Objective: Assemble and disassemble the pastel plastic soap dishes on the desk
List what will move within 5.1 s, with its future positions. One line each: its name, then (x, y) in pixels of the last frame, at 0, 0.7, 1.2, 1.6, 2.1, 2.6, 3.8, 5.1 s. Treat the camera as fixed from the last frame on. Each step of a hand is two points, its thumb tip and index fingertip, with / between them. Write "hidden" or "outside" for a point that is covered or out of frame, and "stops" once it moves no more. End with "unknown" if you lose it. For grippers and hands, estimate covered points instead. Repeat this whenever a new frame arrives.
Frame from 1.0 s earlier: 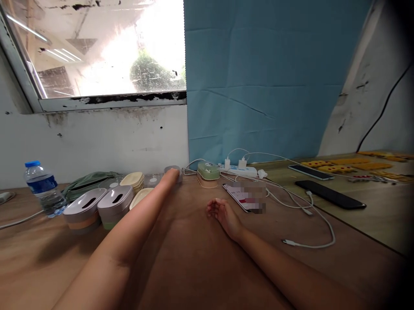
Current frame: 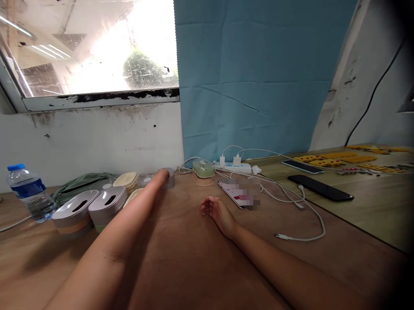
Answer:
green soap dish shell: (203, 169) (203, 169) (203, 169) (203, 169) (203, 169) (202, 169) (194, 174) (188, 235)
clear plastic lid: (203, 164) (203, 164) (203, 164) (203, 164) (203, 164) (202, 165) (196, 169) (186, 208)
right hand: (210, 197)/(205, 203) (210, 197)/(205, 203) (210, 197)/(205, 203) (210, 197)/(204, 203) (203, 202)/(201, 203) (204, 178)/(210, 167) (197, 184)/(209, 177) (197, 209)/(195, 201)

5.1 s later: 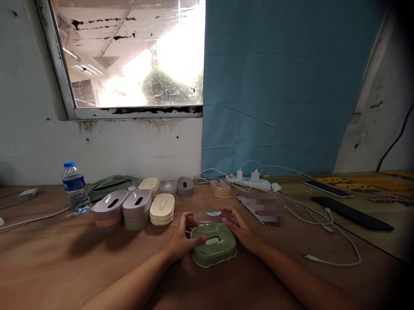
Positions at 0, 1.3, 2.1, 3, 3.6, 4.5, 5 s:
green soap dish shell: (213, 244) (214, 244) (216, 244) (213, 243) (213, 244) (210, 236) (209, 237)
clear plastic lid: (211, 217) (215, 215) (214, 228) (192, 208) (190, 206) stops
left hand: (205, 239)/(195, 216) (197, 238)/(209, 229) (204, 249)/(212, 247) (195, 217)/(196, 215) (191, 213)/(195, 209) (206, 264)/(194, 216) (204, 260)/(194, 217)
right hand: (224, 219)/(220, 211) (230, 210)/(232, 211) (224, 214)/(226, 220) (224, 217)/(223, 219) (227, 266)/(209, 224) (220, 260)/(210, 228) (254, 207)/(258, 199)

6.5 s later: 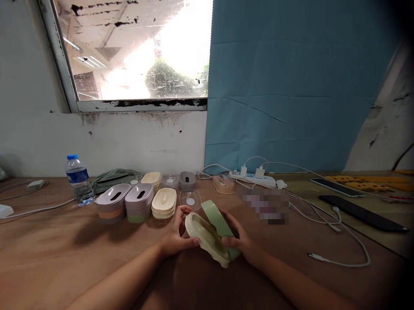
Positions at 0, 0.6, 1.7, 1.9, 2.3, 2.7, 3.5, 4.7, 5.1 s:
green soap dish shell: (221, 226) (236, 210) (244, 206) (241, 207) (238, 209) (238, 210) (217, 185) (185, 176) (184, 176)
cream soap dish tray: (207, 239) (213, 242) (169, 194) (165, 197) stops
left hand: (198, 241)/(192, 211) (208, 277)/(209, 242) (176, 208)/(178, 202) (173, 205)/(173, 203) (172, 205)/(172, 201) (170, 204)/(169, 200) (180, 215)/(182, 210) stops
right hand: (224, 239)/(216, 208) (241, 206)/(228, 203) (248, 206)/(234, 198) (246, 206)/(231, 200) (244, 206)/(229, 203) (244, 206)/(229, 202) (219, 184)/(214, 179) (188, 177)/(190, 175) (188, 175)/(190, 173)

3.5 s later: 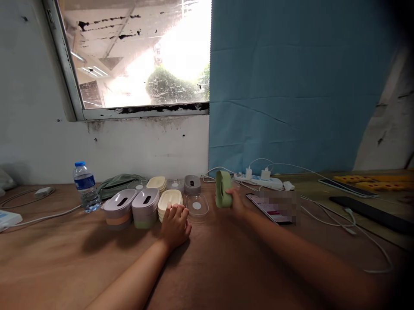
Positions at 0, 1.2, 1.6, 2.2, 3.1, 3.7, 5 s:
green soap dish shell: (224, 189) (190, 180) stops
peach soap dish shell: (227, 187) (227, 187) (227, 187) (225, 189) (231, 212) (225, 249) (223, 256)
clear plastic lid: (228, 183) (228, 183) (228, 183) (226, 186) (233, 205) (224, 241) (202, 199)
left hand: (188, 220)/(189, 215) (189, 222)/(188, 213) (189, 221)/(188, 214) (189, 222)/(190, 216) (190, 231)/(193, 226) (205, 270)/(207, 226) (205, 280)/(221, 259)
right hand: (225, 187)/(219, 182) (193, 181)/(195, 179) (193, 179)/(195, 177) (224, 196)/(232, 184) (242, 226)/(245, 208) (249, 275)/(227, 228) (216, 196)/(214, 189)

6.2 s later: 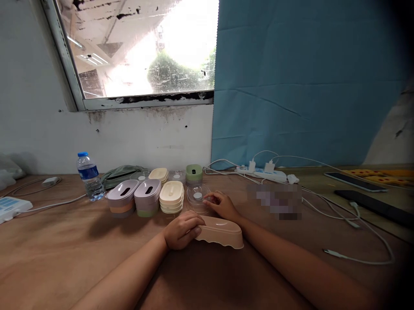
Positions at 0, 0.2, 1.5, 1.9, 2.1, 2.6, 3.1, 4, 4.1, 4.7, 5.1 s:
peach soap dish shell: (218, 232) (217, 231) (210, 220) (209, 216) (209, 220) (216, 224) (221, 228) (229, 210) (241, 199) stops
cream soap dish tray: hidden hidden (212, 229) (210, 233) (211, 241) (212, 259) (207, 270) (212, 260) (212, 240) (172, 191) (172, 190)
left hand: (200, 229)/(208, 229) (199, 227)/(205, 225) (201, 220)/(195, 213) (198, 215)/(191, 209) (197, 215)/(191, 210) (206, 233)/(201, 223) (208, 251)/(210, 228) (193, 282)/(206, 295) (197, 270)/(207, 281) (181, 195)/(183, 197) (179, 193)/(181, 188)
right hand: (206, 202)/(204, 199) (206, 201)/(203, 198) (235, 221)/(227, 217) (234, 230)/(228, 226) (236, 233)/(230, 233) (233, 264)/(228, 262) (233, 286)/(214, 260) (237, 226)/(232, 215) (246, 209)/(242, 205) (246, 206)/(239, 204) (248, 203)/(241, 203)

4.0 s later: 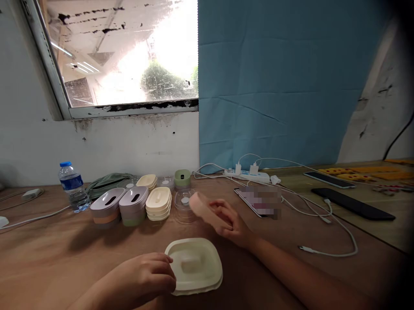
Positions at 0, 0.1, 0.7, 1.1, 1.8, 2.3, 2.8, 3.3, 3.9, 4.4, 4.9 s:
peach soap dish shell: (210, 214) (221, 202) (220, 202) (223, 201) (221, 201) (229, 198) (187, 167) (180, 173) stops
cream soap dish tray: (193, 265) (193, 245) (159, 198) stops
left hand: (170, 289)/(181, 302) (173, 277)/(182, 287) (166, 201)/(167, 203) (165, 199)/(167, 194) (167, 204)/(168, 196) (180, 232)/(183, 232) (176, 237)/(179, 235) (177, 234)/(180, 235) (176, 234)/(180, 236) (176, 233)/(180, 233) (175, 231)/(178, 228)
right hand: (217, 229)/(213, 218) (225, 211)/(222, 208) (226, 208)/(221, 207) (228, 205)/(223, 206) (227, 205)/(222, 206) (226, 205)/(225, 202) (185, 174)/(187, 172) (177, 180)/(180, 174) (179, 177)/(180, 174) (188, 189)/(186, 179) (208, 215)/(216, 218)

